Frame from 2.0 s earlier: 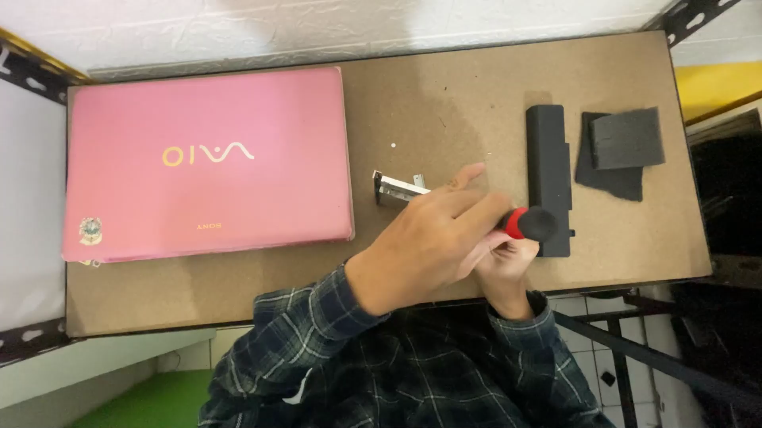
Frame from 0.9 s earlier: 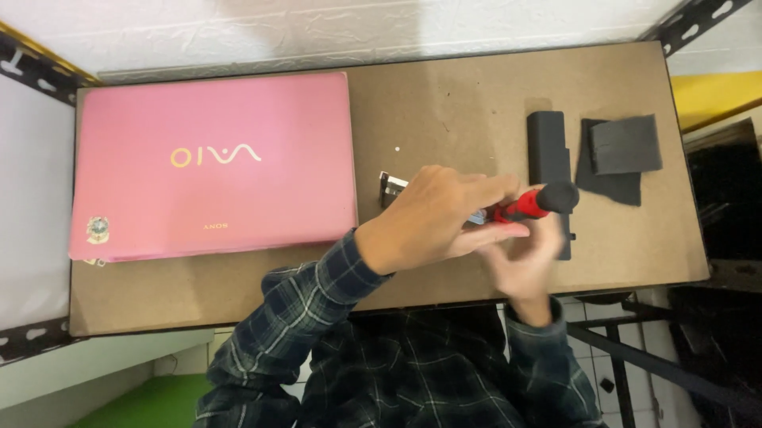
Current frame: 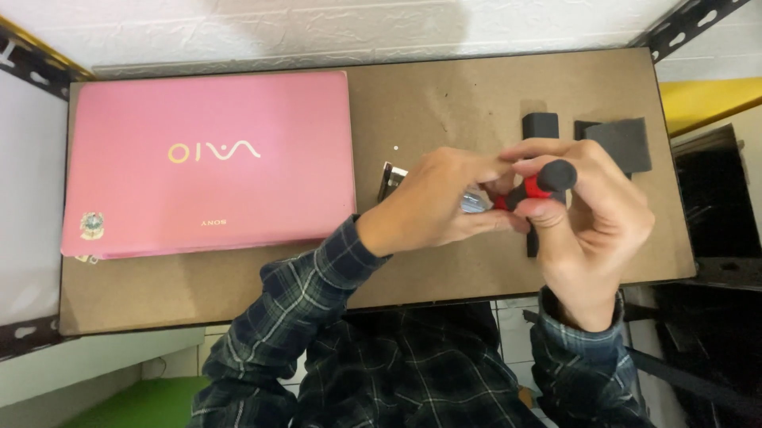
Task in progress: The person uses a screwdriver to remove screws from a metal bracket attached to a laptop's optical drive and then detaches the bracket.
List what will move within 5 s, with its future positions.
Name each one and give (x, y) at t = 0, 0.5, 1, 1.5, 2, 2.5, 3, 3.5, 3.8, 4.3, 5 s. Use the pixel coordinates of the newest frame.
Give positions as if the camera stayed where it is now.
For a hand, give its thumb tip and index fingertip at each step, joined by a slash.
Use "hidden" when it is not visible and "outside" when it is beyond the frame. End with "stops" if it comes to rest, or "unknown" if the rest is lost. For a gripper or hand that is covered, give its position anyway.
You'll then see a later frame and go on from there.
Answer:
red and black screwdriver: (531, 189) (502, 179) (529, 178) (550, 169) (534, 179) (527, 179) (533, 187) (536, 184) (526, 186) (527, 183) (546, 200)
left hand: (528, 234)/(534, 193) (534, 222)/(516, 193) (518, 211)/(520, 203) (523, 216)/(532, 202) (532, 210)/(518, 191) (533, 237)/(535, 164) (534, 232)/(520, 200) (520, 218)/(518, 207) (527, 256)/(543, 166) (530, 252)/(519, 189) (523, 222)/(529, 204)
right hand: (526, 198)/(516, 178) (519, 187)/(518, 163) (547, 176)/(510, 168) (571, 172)/(556, 105) (508, 188)/(516, 162) (530, 191)/(521, 159) (544, 187)/(511, 143) (557, 175)/(521, 171) (519, 185)/(512, 168) (543, 185)/(528, 155) (521, 207)/(526, 136)

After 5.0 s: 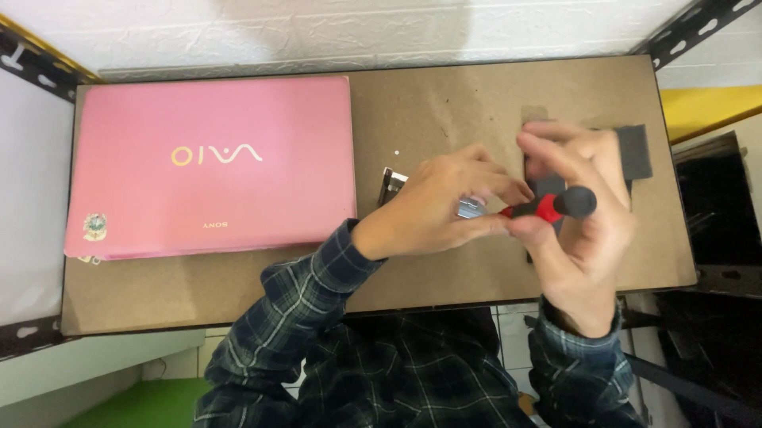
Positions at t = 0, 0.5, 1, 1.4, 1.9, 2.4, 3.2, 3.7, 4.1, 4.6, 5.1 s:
red and black screwdriver: (542, 207) (525, 205) (529, 209) (528, 203) (528, 206) (529, 210) (529, 207) (526, 173) (525, 155) (521, 153) (510, 135)
left hand: (520, 228)/(527, 211) (519, 233)/(530, 194) (520, 235)/(513, 207) (518, 228)/(507, 211) (524, 238)/(522, 197) (524, 235)/(516, 217) (521, 242)/(537, 207) (525, 230)/(507, 213) (525, 218)/(502, 204) (526, 217)/(505, 200) (523, 202)/(504, 188)
right hand: (516, 215)/(523, 144) (522, 219)/(513, 174) (506, 226)/(500, 186) (497, 223)/(514, 178) (514, 207)/(514, 186) (537, 208)/(536, 163) (533, 223)/(521, 160) (518, 217)/(524, 206) (482, 223)/(495, 214) (482, 218)/(488, 219) (428, 255)/(433, 259)

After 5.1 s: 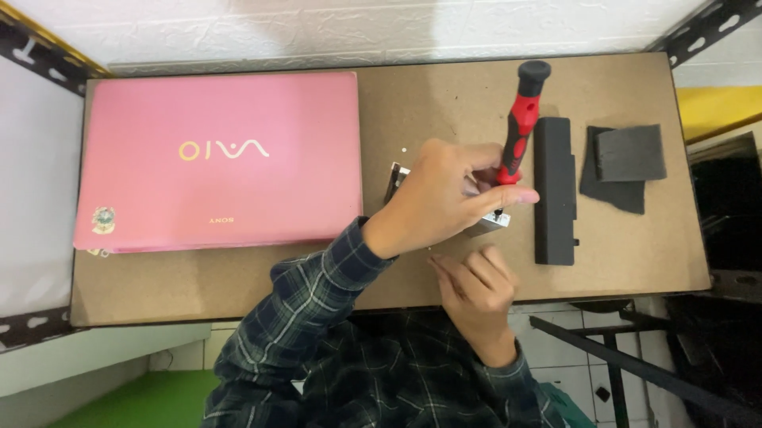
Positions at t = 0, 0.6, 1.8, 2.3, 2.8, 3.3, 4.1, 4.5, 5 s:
red and black screwdriver: (519, 133) (514, 132) (396, 162) (328, 125) (430, 144) (431, 160) (428, 164) (464, 174) (469, 172)
silver optical drive: (450, 199) (441, 202) (522, 248) (496, 206) (493, 205) (485, 203) stops
left hand: (532, 203)/(512, 187) (526, 202)/(493, 200) (416, 203)/(429, 190) (315, 121)/(356, 117) (469, 178)/(466, 164) (457, 181)/(464, 165) (451, 186)/(458, 171) (465, 182)/(473, 165) (470, 190)/(463, 175)
right hand: (433, 254)/(437, 258) (470, 265)/(468, 267) (566, 251)/(579, 244) (529, 224)/(537, 215) (520, 219)/(527, 214) (505, 217)/(514, 210) (507, 216)/(511, 210) (502, 216)/(509, 207) (501, 219)/(509, 214)

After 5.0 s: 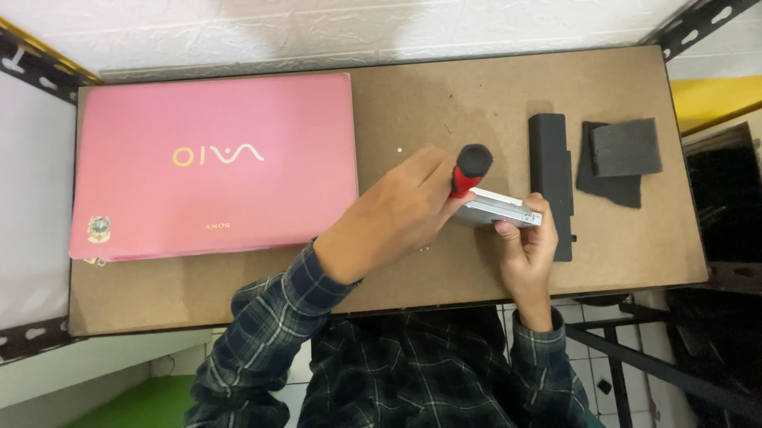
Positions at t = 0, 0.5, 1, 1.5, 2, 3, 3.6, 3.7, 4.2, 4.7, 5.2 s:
red and black screwdriver: (467, 174) (445, 167) (443, 169) (455, 170) (480, 180) (496, 158) (487, 158) (488, 161) (498, 168) (500, 159) (504, 162)
left hand: (468, 192)/(461, 177) (457, 185)/(450, 175) (459, 187)/(451, 178) (464, 189)/(458, 176) (469, 191)/(453, 186) (469, 190)/(472, 170) (471, 200)/(480, 169) (468, 197)/(475, 189) (488, 213)/(480, 175) (487, 211)/(469, 174) (492, 216)/(479, 175)
right hand: (500, 219)/(508, 214) (505, 219)/(511, 212) (504, 217)/(510, 211) (502, 220)/(509, 211) (541, 238)/(553, 163) (509, 158)/(464, 155) (500, 153)/(450, 140) (500, 165)/(449, 139) (484, 166)/(468, 123) (499, 154)/(476, 136) (507, 151)/(485, 134)

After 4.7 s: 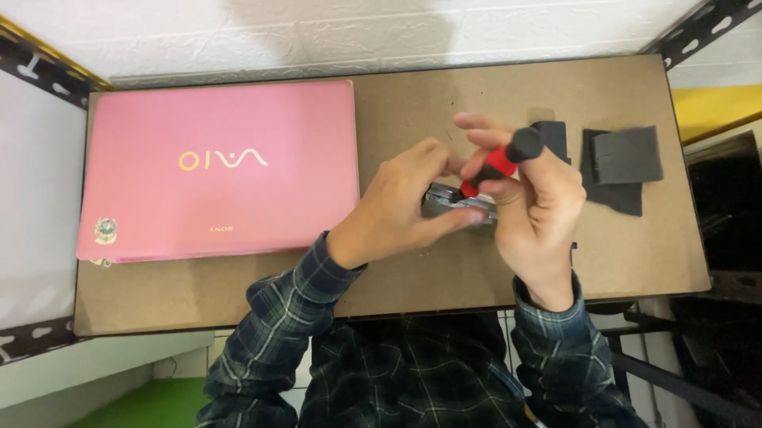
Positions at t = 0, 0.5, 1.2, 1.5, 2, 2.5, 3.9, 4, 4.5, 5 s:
red and black screwdriver: (495, 166) (500, 169) (496, 181) (505, 175) (492, 180) (483, 187) (483, 184) (484, 195) (476, 190) (473, 189)
left hand: (484, 217)/(467, 180) (489, 222)/(476, 181) (474, 200)/(487, 181) (479, 207)/(492, 175) (473, 204)/(487, 194) (472, 210)/(487, 200) (471, 211)/(487, 176) (468, 222)/(470, 207) (478, 225)/(471, 203) (476, 220)/(466, 209)
right hand: (495, 161)/(472, 143) (503, 158)/(481, 142) (477, 204)/(462, 151) (506, 168)/(482, 145) (493, 176)/(463, 147) (481, 182)/(457, 152) (485, 190)/(464, 149) (450, 215)/(464, 163) (448, 198)/(456, 172) (447, 201)/(449, 175)

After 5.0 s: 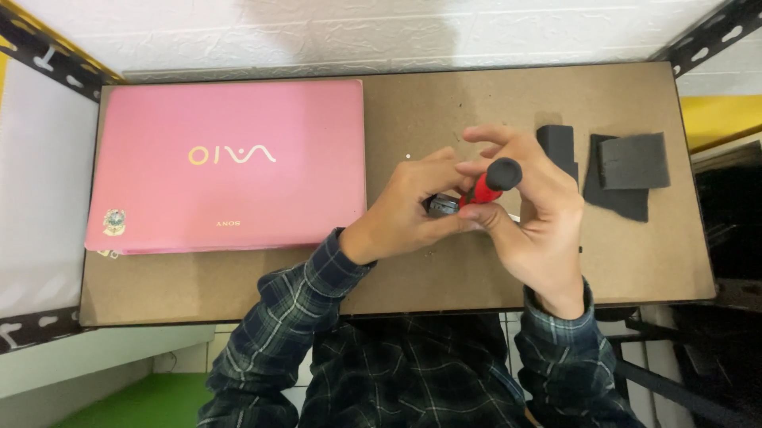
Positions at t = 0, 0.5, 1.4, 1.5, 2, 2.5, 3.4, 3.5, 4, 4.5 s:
red and black screwdriver: (485, 188) (536, 187) (591, 176) (589, 178) (672, 209) (547, 207) (546, 220) (554, 217) (563, 231) (558, 227)
silver optical drive: (476, 214) (481, 225) (488, 214) (487, 211) (489, 211) (484, 207) (477, 211) (480, 218) (488, 198) (495, 190)
left hand: (486, 219)/(475, 208) (479, 222)/(489, 206) (475, 191)/(481, 198) (460, 189)/(478, 202) (478, 198)/(478, 203) (471, 199)/(465, 195) (449, 204)/(441, 155) (461, 207)/(466, 169) (466, 178)/(471, 179) (463, 188)/(469, 182)
right hand: (458, 199)/(460, 173) (519, 204)/(507, 176) (598, 184)/(598, 160) (593, 184)/(597, 161) (664, 204)/(703, 189) (510, 196)/(515, 200) (506, 210)/(517, 197) (502, 214)/(526, 191) (527, 203)/(557, 186) (537, 188)/(552, 185)

